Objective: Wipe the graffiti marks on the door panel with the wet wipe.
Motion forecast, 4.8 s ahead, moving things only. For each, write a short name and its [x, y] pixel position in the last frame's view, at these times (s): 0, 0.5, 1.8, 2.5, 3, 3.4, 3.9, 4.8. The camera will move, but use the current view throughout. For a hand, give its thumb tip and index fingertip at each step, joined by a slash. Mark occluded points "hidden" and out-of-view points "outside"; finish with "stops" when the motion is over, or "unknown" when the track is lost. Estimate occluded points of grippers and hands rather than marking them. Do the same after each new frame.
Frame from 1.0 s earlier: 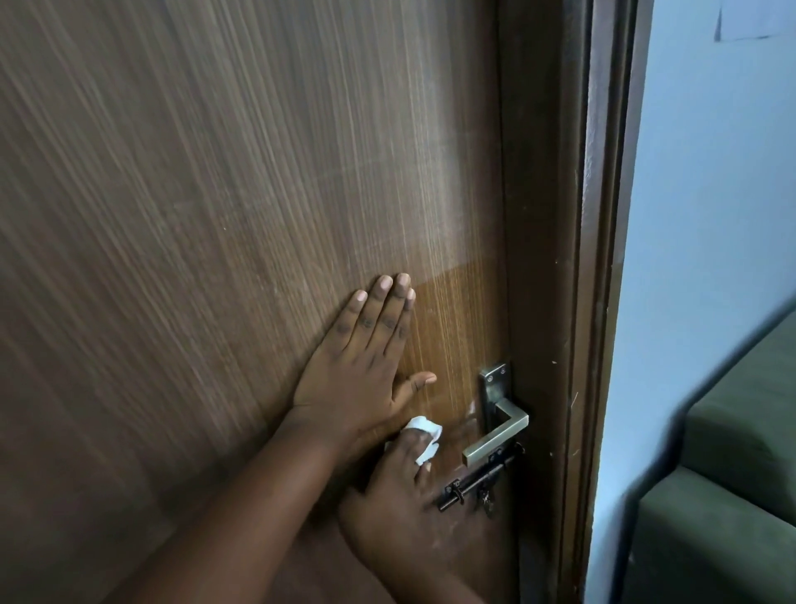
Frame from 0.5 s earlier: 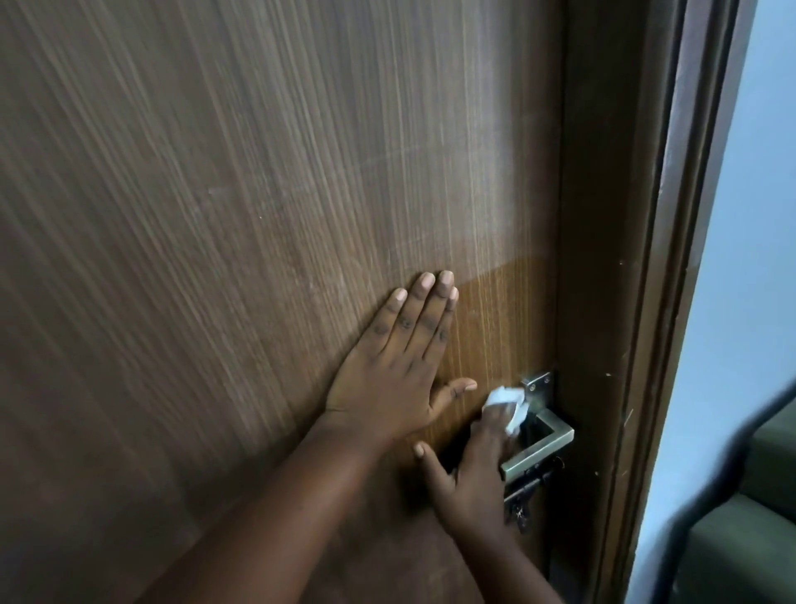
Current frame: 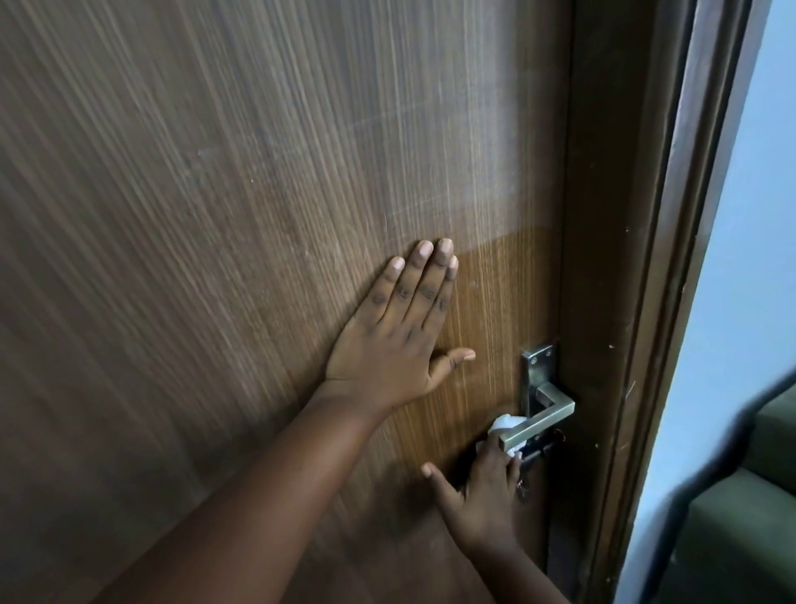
white wet wipe: [506, 431] [453, 479] [545, 232] [477, 385] [523, 315] [512, 293] [450, 317] outside
left hand: [474, 342]/[446, 248] [468, 340]/[443, 252] [399, 316]/[331, 231] [401, 316]/[336, 230] [399, 316]/[336, 230] [402, 320]/[339, 236] [403, 326]/[347, 243] outside
right hand: [420, 472]/[484, 426] [442, 519]/[448, 500] [458, 312]/[534, 224] [392, 502]/[459, 383] [462, 356]/[515, 287] [498, 318]/[499, 290] [454, 345]/[438, 312] outside

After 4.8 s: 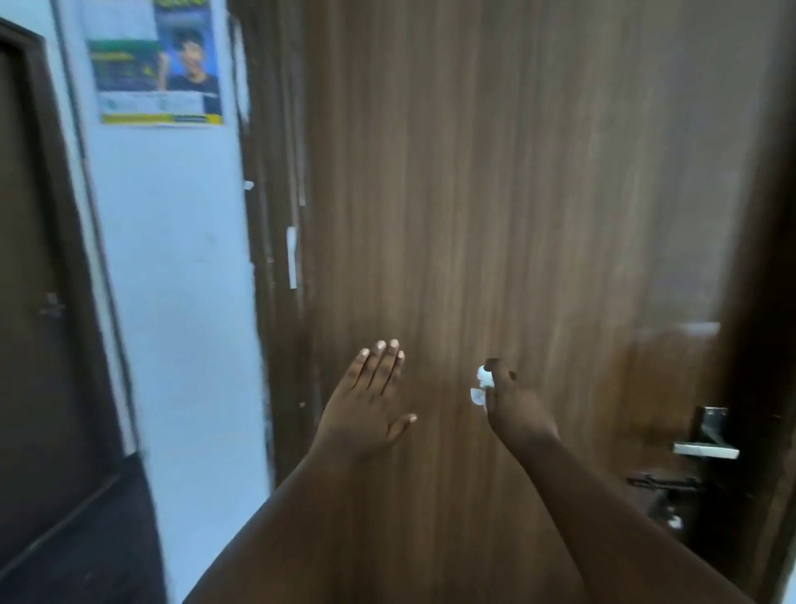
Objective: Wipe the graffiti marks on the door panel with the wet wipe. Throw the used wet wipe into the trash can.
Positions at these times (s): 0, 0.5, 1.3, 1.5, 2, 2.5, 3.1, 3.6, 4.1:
white wet wipe: [483, 384] [167, 455] outside outside outside outside outside outside outside
left hand: [411, 415]/[391, 359] [141, 470]/[96, 408] outside outside unknown
right hand: [494, 395]/[480, 378] [167, 438]/[153, 408] outside outside outside outside outside outside outside

